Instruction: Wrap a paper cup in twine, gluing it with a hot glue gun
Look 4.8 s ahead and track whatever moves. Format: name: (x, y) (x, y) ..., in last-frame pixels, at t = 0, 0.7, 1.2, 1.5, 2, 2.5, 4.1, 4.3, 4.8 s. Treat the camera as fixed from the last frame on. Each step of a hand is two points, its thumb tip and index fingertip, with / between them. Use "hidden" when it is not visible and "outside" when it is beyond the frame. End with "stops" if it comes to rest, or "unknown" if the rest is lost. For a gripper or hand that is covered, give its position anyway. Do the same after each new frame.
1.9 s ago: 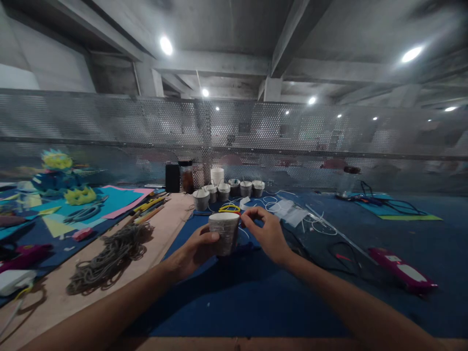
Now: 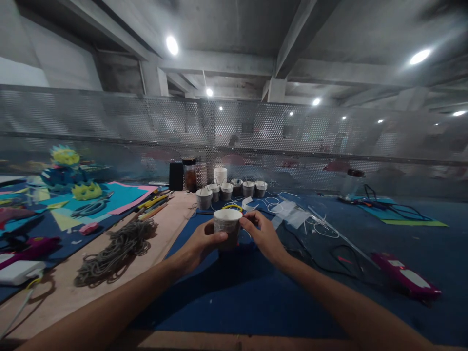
twine-wrapped paper cup: (227, 229) (208, 219) (194, 231) (191, 229) (189, 225) (189, 225) (192, 223) (194, 227) (189, 230)
left hand: (228, 235)/(235, 222) (207, 222)/(213, 211) (196, 241)/(192, 225) (195, 241)/(191, 225) (194, 232)/(184, 224) (193, 231)/(184, 223) (192, 233)/(188, 221) (196, 241)/(189, 225) (158, 235)/(159, 220)
right hand: (242, 219)/(242, 220) (247, 231)/(239, 231) (257, 224)/(252, 222) (265, 222)/(260, 220) (268, 220)/(263, 219) (269, 220)/(264, 219) (270, 219)/(266, 218) (270, 219)/(266, 218) (276, 216)/(270, 214)

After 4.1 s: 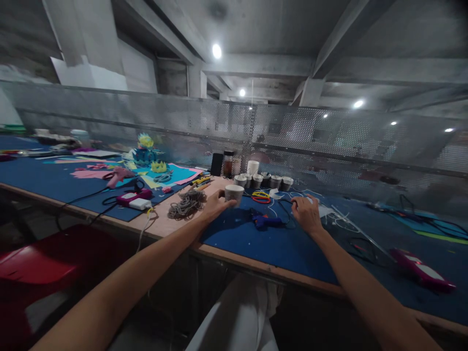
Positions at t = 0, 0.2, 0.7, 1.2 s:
left hand: (235, 201)/(231, 194) (236, 208)/(231, 197) (212, 199)/(212, 189) (197, 188)/(199, 187)
right hand: (295, 203)/(291, 202) (295, 203)/(291, 203) (300, 201)/(295, 200) (339, 195)/(333, 192)

